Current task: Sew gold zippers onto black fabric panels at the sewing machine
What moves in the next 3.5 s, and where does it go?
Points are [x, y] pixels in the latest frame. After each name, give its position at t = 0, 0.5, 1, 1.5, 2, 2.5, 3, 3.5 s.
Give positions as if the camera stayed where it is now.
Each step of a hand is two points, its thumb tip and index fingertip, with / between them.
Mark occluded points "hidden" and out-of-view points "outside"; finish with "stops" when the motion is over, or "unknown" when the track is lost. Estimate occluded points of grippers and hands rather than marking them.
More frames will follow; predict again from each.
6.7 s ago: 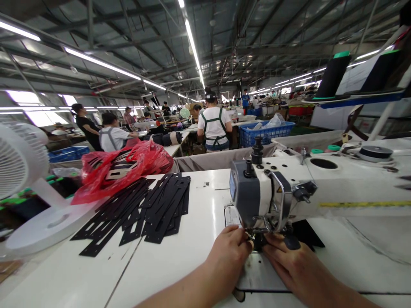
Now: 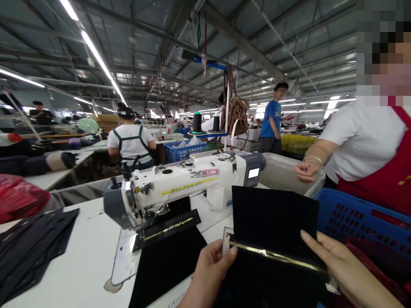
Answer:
black fabric panel with gold zipper: [273, 255] [270, 261] [284, 260] [286, 265] stops
left hand: [241, 248]/[246, 247] [242, 265]/[247, 264] [258, 271]/[255, 254] [263, 277]/[256, 257] [263, 282]/[256, 256] [252, 263]/[252, 252] [254, 265]/[253, 252] [253, 267]/[250, 252]
right hand: [298, 230]/[285, 228] [290, 229]/[285, 235] [304, 234]/[304, 242] [304, 237]/[306, 246] [302, 241]/[304, 244] [303, 247]/[301, 242] [304, 244]/[299, 238] [311, 238]/[301, 232]

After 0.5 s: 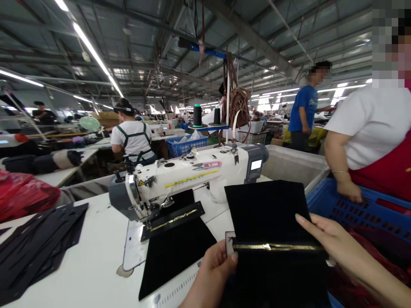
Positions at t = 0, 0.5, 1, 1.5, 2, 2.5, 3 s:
black fabric panel with gold zipper: [273, 247] [287, 246] [288, 251] stops
left hand: [246, 251]/[250, 250] [261, 256]/[258, 241] [266, 262]/[260, 244] [266, 267]/[259, 243] [255, 249]/[255, 240] [257, 251]/[256, 239] [256, 253]/[254, 239]
right hand: [293, 217]/[288, 223] [308, 221]/[307, 229] [307, 225]/[309, 233] [305, 228]/[307, 231] [306, 234]/[304, 229] [307, 231]/[302, 225] [315, 225]/[304, 220]

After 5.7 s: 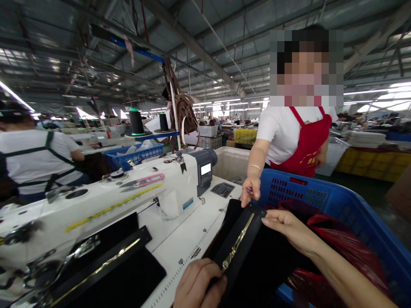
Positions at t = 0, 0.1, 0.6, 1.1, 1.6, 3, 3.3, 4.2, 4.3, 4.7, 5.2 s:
black fabric panel with gold zipper: [247, 244] [248, 239] [255, 241] [256, 240] [253, 239] [226, 306] [226, 307] [216, 304] [213, 304] [217, 295] [211, 299]
left hand: [218, 274]/[225, 278] [220, 269]/[228, 265] [223, 264]/[232, 255] [230, 256]/[223, 250] [234, 246]/[231, 250] [220, 265]/[225, 262] [213, 268]/[224, 268] [195, 286]/[192, 273] [190, 294]/[181, 271] [185, 295]/[174, 301] [176, 282]/[178, 293]
right hand: [262, 220]/[259, 225] [265, 216]/[261, 220] [270, 222]/[265, 222] [272, 222]/[265, 219] [274, 221]/[267, 215] [228, 274]/[212, 238] [222, 273]/[208, 246] [224, 258]/[215, 245] [228, 256]/[219, 241] [230, 240]/[226, 223] [229, 248]/[223, 236]

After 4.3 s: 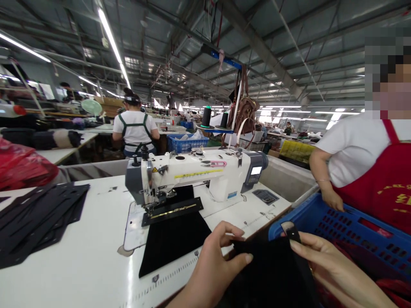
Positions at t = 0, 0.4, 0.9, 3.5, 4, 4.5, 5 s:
black fabric panel with gold zipper: [270, 274] [273, 269] [268, 269] [272, 269] [271, 268] [252, 273] [243, 268]
left hand: [249, 257]/[242, 238] [245, 255]/[238, 254] [240, 243]/[241, 250] unknown
right hand: [288, 247]/[277, 233] [290, 236]/[284, 222] [290, 241]/[281, 231] [297, 246]/[291, 243] [290, 250]/[289, 252] [259, 254]/[256, 236] [253, 241]/[240, 236]

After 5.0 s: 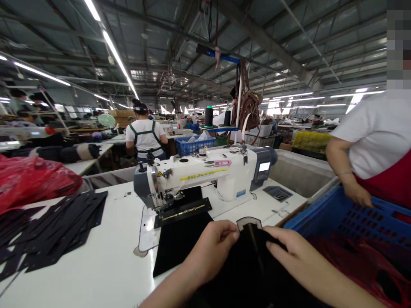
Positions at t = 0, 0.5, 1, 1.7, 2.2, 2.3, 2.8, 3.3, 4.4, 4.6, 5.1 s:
black fabric panel with gold zipper: [252, 269] [248, 272] [247, 271] [246, 269] [252, 271] [255, 270] [262, 276] [269, 279] [260, 273] [260, 276] [261, 285]
left hand: [243, 232]/[246, 242] [230, 229]/[239, 239] [242, 236]/[251, 242] [240, 238]/[249, 246] [250, 245]/[258, 248] [251, 247]/[259, 252] [255, 248]/[258, 251] [254, 252]/[258, 252] [248, 243]/[257, 244] [247, 246]/[254, 248] [250, 262]/[257, 261]
right hand: [262, 241]/[248, 236] [262, 239]/[250, 236] [258, 229]/[262, 244] [256, 232]/[261, 247] [255, 233]/[258, 246] [256, 233]/[258, 245] [258, 235]/[259, 247] [260, 243]/[257, 249] [262, 236]/[261, 252] [261, 237]/[261, 254] [266, 261]/[260, 256]

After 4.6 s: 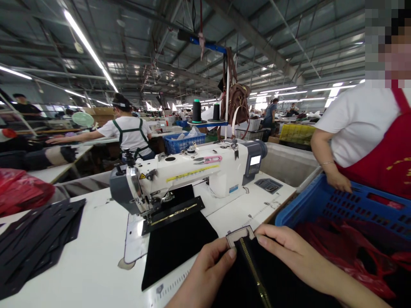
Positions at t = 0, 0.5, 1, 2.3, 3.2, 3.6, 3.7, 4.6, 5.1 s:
black fabric panel with gold zipper: [257, 276] [258, 285] [252, 291] [257, 288] [254, 287] [253, 287] [251, 286] [251, 292] [254, 293]
left hand: [241, 247]/[249, 246] [245, 263]/[252, 260] [242, 264]/[253, 265] [234, 258]/[234, 260] [233, 261]/[235, 258] [235, 261]/[232, 256] [233, 261]/[228, 256] [233, 258]/[228, 255] [234, 251]/[230, 249]
right hand: [256, 235]/[256, 252] [261, 259]/[255, 255] [268, 264]/[253, 267] [251, 250]/[248, 253] [247, 246]/[245, 250] [247, 246]/[243, 246] [247, 247]/[243, 245] [244, 246]/[239, 247] [242, 250]/[232, 243]

